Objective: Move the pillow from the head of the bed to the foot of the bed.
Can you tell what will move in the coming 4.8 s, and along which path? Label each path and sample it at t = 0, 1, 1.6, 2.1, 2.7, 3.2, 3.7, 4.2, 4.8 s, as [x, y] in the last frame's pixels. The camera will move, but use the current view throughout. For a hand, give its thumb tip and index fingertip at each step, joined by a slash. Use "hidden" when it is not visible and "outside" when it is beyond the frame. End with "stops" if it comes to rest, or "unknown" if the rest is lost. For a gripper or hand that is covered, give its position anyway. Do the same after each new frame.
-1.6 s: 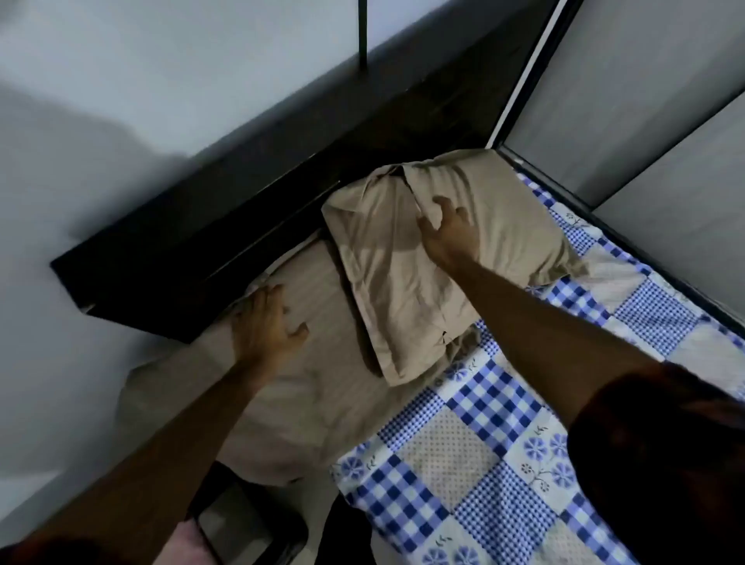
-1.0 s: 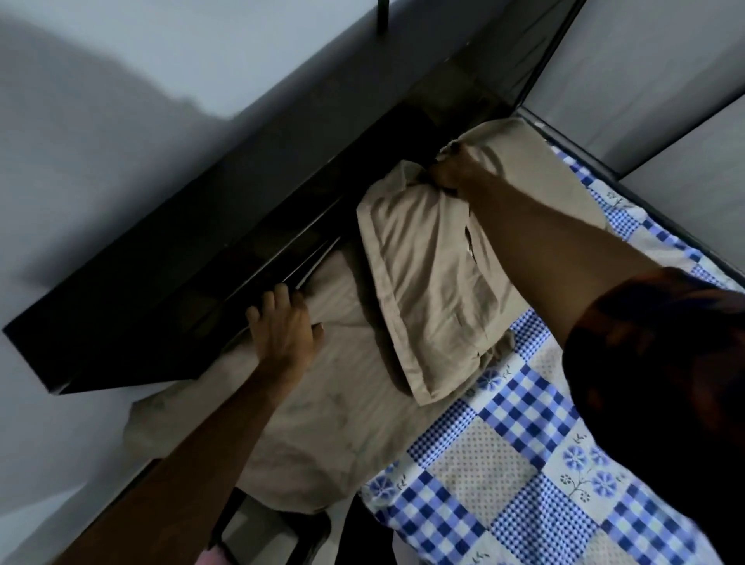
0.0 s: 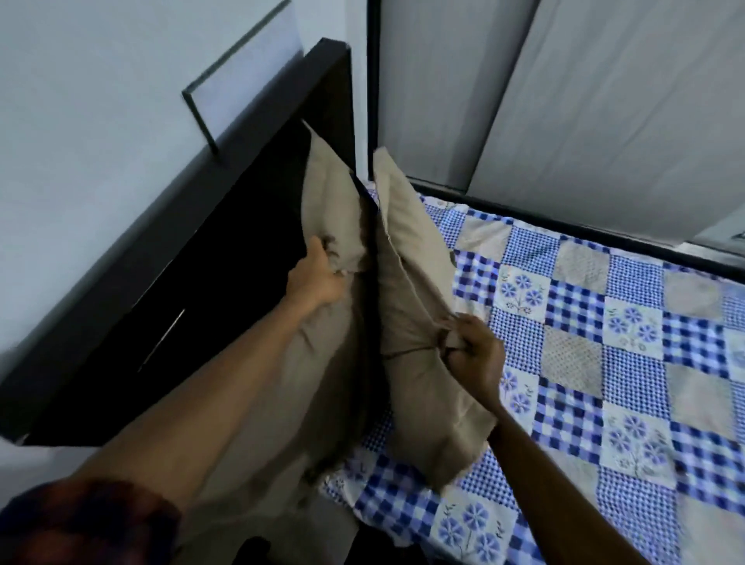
beige pillow: [421, 326] [420, 341] [449, 353] [663, 446] outside outside outside outside outside
beige pillow: [309, 361] [328, 352] [371, 349] [564, 445] outside outside outside outside outside
blue and white checkered sheet: [582, 373] [582, 373] [582, 373] [582, 373] [582, 373] [582, 373] [582, 373] [582, 373] outside
left hand: [343, 268]/[320, 249] [373, 304]/[329, 301] [419, 310]/[401, 297] outside/[679, 408] outside outside outside outside outside
right hand: [454, 334]/[443, 321] [421, 304]/[434, 284] [473, 324]/[479, 326] outside outside outside outside outside outside

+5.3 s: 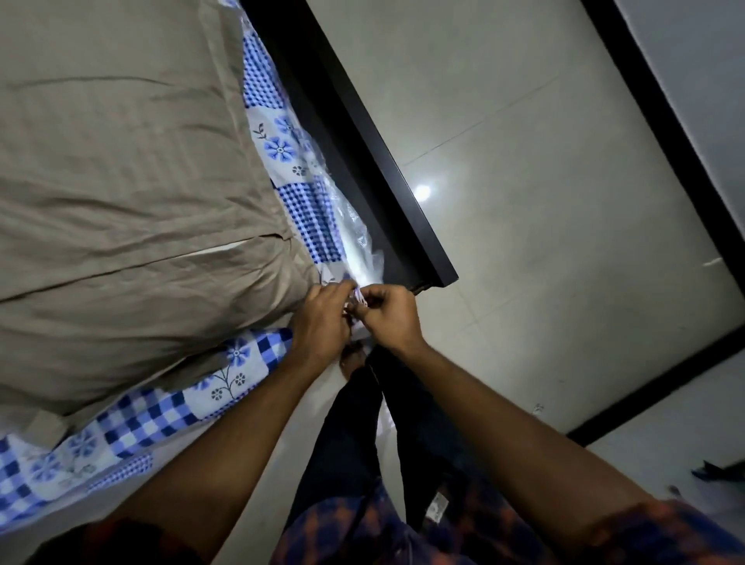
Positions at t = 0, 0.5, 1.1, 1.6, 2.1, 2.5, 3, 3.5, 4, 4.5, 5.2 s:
blue and white checkered sheet: [309, 221] [290, 195] outside outside outside outside outside outside outside [188, 411] [188, 411]
left hand: [344, 319]/[353, 290] [293, 326]/[296, 309] [316, 258]/[316, 252] [346, 70]/[350, 40] outside outside outside outside outside outside outside
right hand: [350, 301]/[354, 306] [391, 321]/[383, 321] [408, 188]/[411, 190] outside outside outside outside outside outside outside outside

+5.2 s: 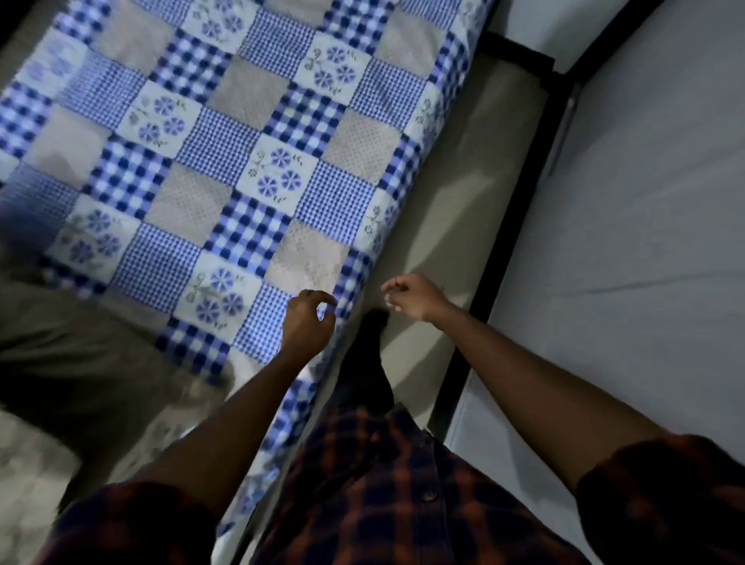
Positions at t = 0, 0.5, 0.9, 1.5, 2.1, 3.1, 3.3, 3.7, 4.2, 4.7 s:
blue and white checkered sheet: [233, 175] [233, 175] [233, 175] [309, 44] [313, 43] [281, 66] [287, 79] [276, 90] stops
left hand: [329, 313]/[333, 307] [404, 114]/[399, 93] [447, 5]/outside outside outside outside outside outside outside outside
right hand: [387, 300]/[382, 296] [427, 123]/[425, 118] outside outside outside outside outside outside outside outside

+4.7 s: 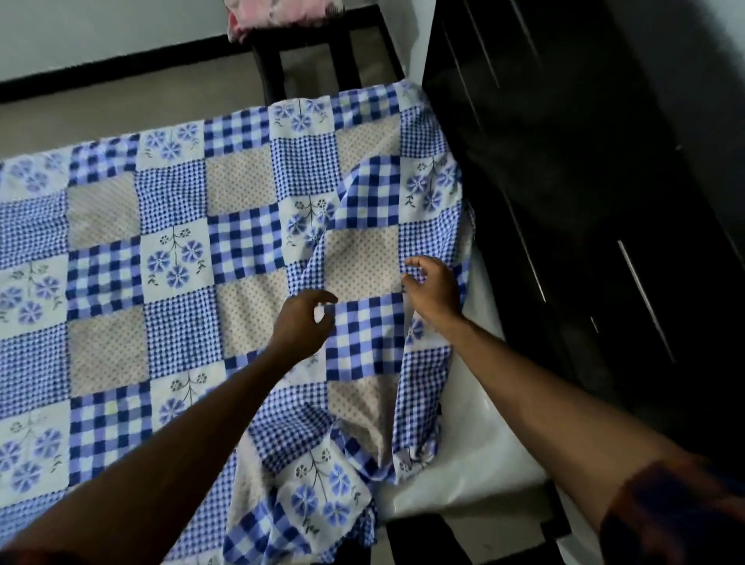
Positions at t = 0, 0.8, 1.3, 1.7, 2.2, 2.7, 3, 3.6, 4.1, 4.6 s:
blue and white checkered sheet: [233, 303] [233, 303] [338, 233] [315, 259] [266, 296] [197, 334] [169, 357] [56, 378] outside outside
left hand: [330, 313]/[330, 301] [373, 185]/[360, 141] [366, 184]/[362, 143] [327, 173]/[311, 141] [308, 246]/[299, 251] [292, 305]/[286, 273] [306, 353]/[280, 309] [108, 383]/[119, 354] outside outside
right hand: [405, 274]/[405, 267] [409, 122]/[417, 93] [414, 122]/[408, 120] [369, 194]/[366, 200] [374, 216]/[399, 200] [279, 310]/[280, 286] [327, 355]/[355, 301] [203, 460]/[179, 408] outside outside

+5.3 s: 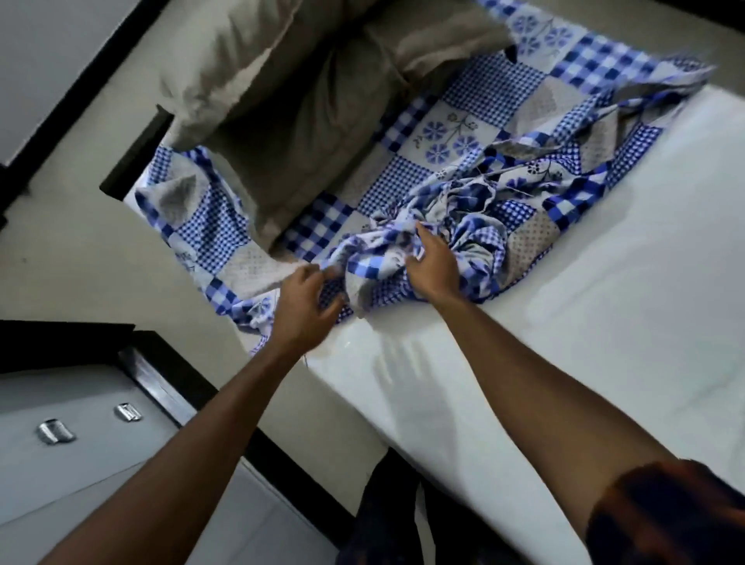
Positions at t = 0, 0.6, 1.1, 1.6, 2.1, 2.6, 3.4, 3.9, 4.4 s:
beige pillow: [244, 52] [244, 52] [244, 52] [244, 52] [286, 54] [285, 57] [297, 57] [370, 62] [644, 283]
beige pillow: [343, 111] [343, 111] [343, 111] [343, 111] [379, 43] [353, 23] [182, 143] [220, 137] [420, 324]
blue and white checkered sheet: [442, 210] [382, 216] stops
left hand: [340, 297]/[333, 279] [223, 261]/[221, 249] [132, 182]/[139, 177] outside [206, 17]/[232, 36] [196, 11]/[236, 48] outside/[227, 19] outside [531, 237]/[534, 228]
right hand: [406, 259]/[418, 229] [257, 241]/[270, 228] [74, 117]/[84, 102] outside/[323, 35] [292, 129]/[334, 145] [286, 109]/[320, 135] [286, 96]/[325, 123] [377, 76]/[427, 88] [721, 375]/outside

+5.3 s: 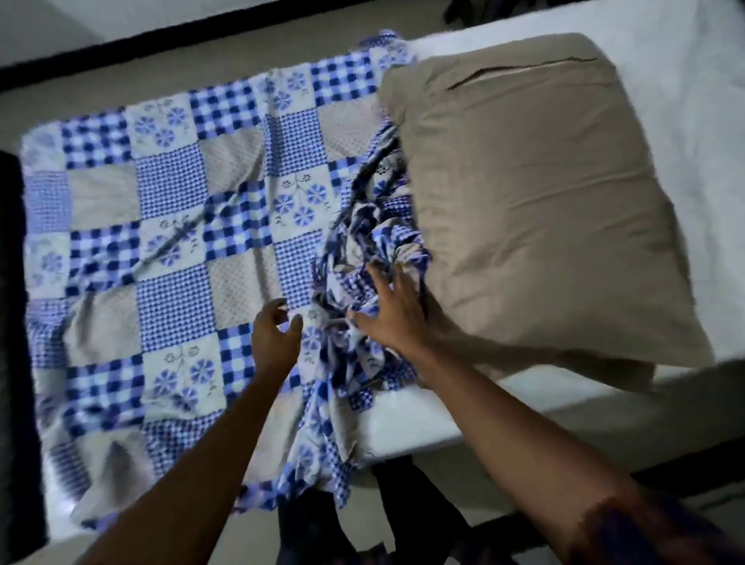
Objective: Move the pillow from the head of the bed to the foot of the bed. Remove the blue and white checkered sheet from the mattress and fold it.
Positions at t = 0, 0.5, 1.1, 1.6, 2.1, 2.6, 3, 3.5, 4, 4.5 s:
beige pillow: [547, 210] [547, 210] [547, 210] [547, 210] [547, 210] [547, 210] [547, 210] [494, 227] [496, 231] [507, 170]
beige pillow: [559, 367] [559, 367] [559, 367] [559, 367] [559, 367] [559, 367] [559, 367] [452, 376] [453, 374] outside
blue and white checkered sheet: [233, 268] [161, 300] [109, 289] [162, 312] [246, 282] [316, 239] [318, 246] stops
left hand: [302, 318]/[287, 308] [171, 407]/[144, 406] [209, 378]/[234, 369] [117, 389]/[109, 370] [202, 303]/[172, 262] [329, 203]/[360, 213] [314, 246]/[316, 242] [481, 214]/[447, 219] [488, 213]/[453, 217] [411, 192]/[439, 206]
right hand: [351, 312]/[373, 264] [234, 356]/[241, 318] [175, 270]/[233, 241] [189, 358]/[185, 342] [331, 265]/[329, 259] [362, 127]/[343, 100] [380, 264]/[371, 249] [601, 198]/[615, 204] [612, 207]/[615, 220] outside

